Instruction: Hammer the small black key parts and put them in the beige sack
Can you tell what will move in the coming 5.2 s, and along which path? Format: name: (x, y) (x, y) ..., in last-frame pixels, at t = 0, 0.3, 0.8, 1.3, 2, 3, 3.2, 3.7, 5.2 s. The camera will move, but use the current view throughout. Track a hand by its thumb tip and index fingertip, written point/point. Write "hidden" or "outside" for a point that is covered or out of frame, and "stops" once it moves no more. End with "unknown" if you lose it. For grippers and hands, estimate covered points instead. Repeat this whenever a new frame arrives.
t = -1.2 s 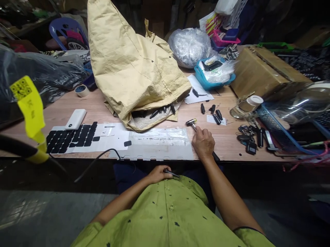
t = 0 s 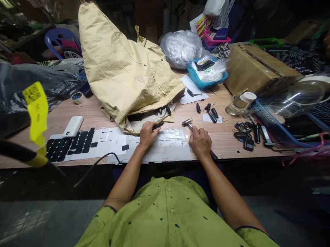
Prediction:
small hammer with black handle: (192, 128) (192, 128) (175, 138) (176, 139) (191, 128) (189, 127) (189, 127) (188, 128) (176, 137)
small black key part: (158, 126) (165, 135) (166, 135) (166, 135) (167, 134) hidden hidden hidden hidden
left hand: (158, 128)/(157, 126) (165, 138)/(166, 135) (166, 138)/(167, 135) (166, 137)/(167, 135) (163, 131)/(162, 138) unknown
right hand: (193, 134)/(192, 127) (194, 133)/(191, 127) (177, 143)/(172, 136) (179, 144)/(174, 137) (194, 131)/(191, 127) (191, 132)/(189, 127) (191, 132)/(189, 127) (191, 133)/(189, 127) (178, 142)/(172, 136)

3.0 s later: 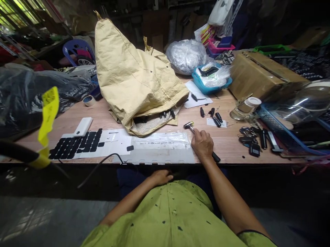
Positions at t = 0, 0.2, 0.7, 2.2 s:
small hammer with black handle: (193, 131) (193, 131) (193, 131) (179, 140)
right hand: (195, 135)/(193, 130) (196, 136)/(194, 131) (195, 137)/(193, 131) (182, 146)/(176, 139)

